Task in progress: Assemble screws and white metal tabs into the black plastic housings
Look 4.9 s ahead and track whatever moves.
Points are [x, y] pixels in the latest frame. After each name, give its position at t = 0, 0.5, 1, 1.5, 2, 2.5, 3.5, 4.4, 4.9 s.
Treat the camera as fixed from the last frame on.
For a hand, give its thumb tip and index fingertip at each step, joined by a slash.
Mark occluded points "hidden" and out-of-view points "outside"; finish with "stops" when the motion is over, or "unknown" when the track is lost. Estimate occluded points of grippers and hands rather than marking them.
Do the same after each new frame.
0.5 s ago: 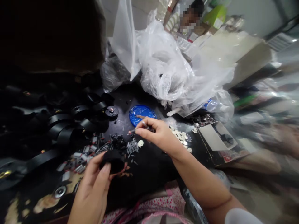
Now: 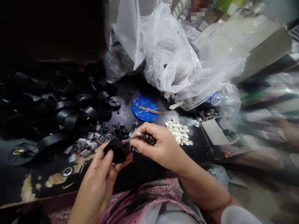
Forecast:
round black plastic housing: [116, 151] [117, 166] [101, 162] [100, 159] [109, 155] [107, 158] [105, 165] [113, 168] [98, 163]
small dark screwdriver: [147, 138] [149, 156] [132, 139] [130, 146] [137, 151] [140, 160] [128, 158] [134, 167] [124, 144]
small gray cylindrical insert: [126, 142] [133, 165] hidden hidden hidden hidden hidden hidden hidden
left hand: [113, 147]/[117, 143] [115, 163]/[116, 155] [101, 157]/[103, 154] [102, 155]/[99, 146] [109, 153]/[109, 147] unknown
right hand: [131, 142]/[133, 141] [134, 174]/[127, 164] [130, 141]/[131, 142] [124, 147]/[125, 146] [124, 154]/[126, 151] [122, 162]/[123, 160] [131, 168]/[121, 157] [131, 176]/[127, 173] [125, 146]/[126, 145]

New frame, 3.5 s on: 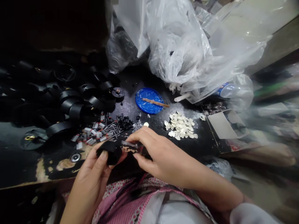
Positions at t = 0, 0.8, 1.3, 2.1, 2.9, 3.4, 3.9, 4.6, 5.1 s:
round black plastic housing: [109, 152] [117, 156] [104, 151] [114, 145] [124, 150] [123, 146] [122, 142] [128, 143] [130, 150]
small dark screwdriver: [132, 146] [138, 155] [128, 134] [143, 144] [133, 153] [162, 126] [157, 137] [140, 154] [143, 162]
white metal tab: hidden hidden hidden hidden hidden [158, 127] [146, 137] [133, 145] [132, 151]
left hand: [109, 149]/[110, 142] [116, 156]/[116, 148] [106, 150]/[104, 143] [115, 147]/[112, 138] [126, 160]/[120, 147] unknown
right hand: [135, 156]/[125, 145] [135, 163]/[131, 161] [129, 136]/[130, 135] [131, 144]/[132, 147] [130, 152]/[131, 154] [161, 126]/[161, 128] [148, 137]/[149, 138] [138, 148]/[134, 148] [134, 154]/[134, 156]

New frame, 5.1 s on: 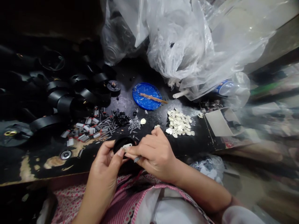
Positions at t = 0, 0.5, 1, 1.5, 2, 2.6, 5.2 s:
round black plastic housing: [16, 134] [16, 134] outside [93, 160] [82, 155] [70, 149] hidden
small dark screwdriver: [138, 159] [124, 162] [126, 158] [118, 150] [98, 134] [105, 122] [139, 90]
left hand: [126, 143]/[122, 141] outside [2, 161]/outside [86, 160]/[86, 151] unknown
right hand: [129, 151]/[128, 153] [111, 165]/[106, 168] [110, 165]/[104, 159] [96, 158]/[96, 149] [87, 140]/[90, 137] [106, 123]/[108, 121] [137, 92]/[138, 92]

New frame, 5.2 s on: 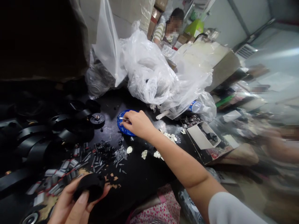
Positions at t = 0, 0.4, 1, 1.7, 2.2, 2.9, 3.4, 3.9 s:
round black plastic housing: hidden hidden [86, 191] [102, 221] [100, 218] [97, 214] [102, 211] [83, 201]
small dark screwdriver: [124, 119] [133, 123] [122, 166] [130, 191] [123, 198] [123, 186] [118, 169] [115, 159]
small gray cylindrical insert: hidden [120, 127] [96, 181] [112, 219] hidden hidden hidden hidden
right hand: [122, 122]/[123, 121] [123, 126]/[126, 127] [99, 179]/[104, 176] outside/[113, 218] outside [108, 203]/[113, 203] [112, 199]/[115, 202] [112, 161]/[116, 158]

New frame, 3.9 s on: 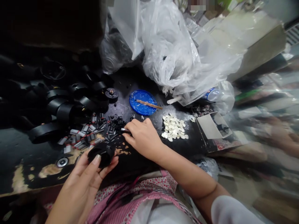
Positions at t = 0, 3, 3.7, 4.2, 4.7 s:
round black plastic housing: [101, 155] [98, 160] [108, 150] [118, 146] [118, 148]
small dark screwdriver: [126, 131] [139, 141] [134, 147] [129, 150] [149, 138]
left hand: [102, 152]/[99, 144] [97, 158]/[94, 149] [109, 147]/[107, 139] [120, 153]/[114, 143] [110, 155]/[110, 144]
right hand: [124, 132]/[127, 131] [133, 146]/[131, 147] [125, 147]/[127, 148] [126, 146]/[125, 150] [146, 136]/[141, 135]

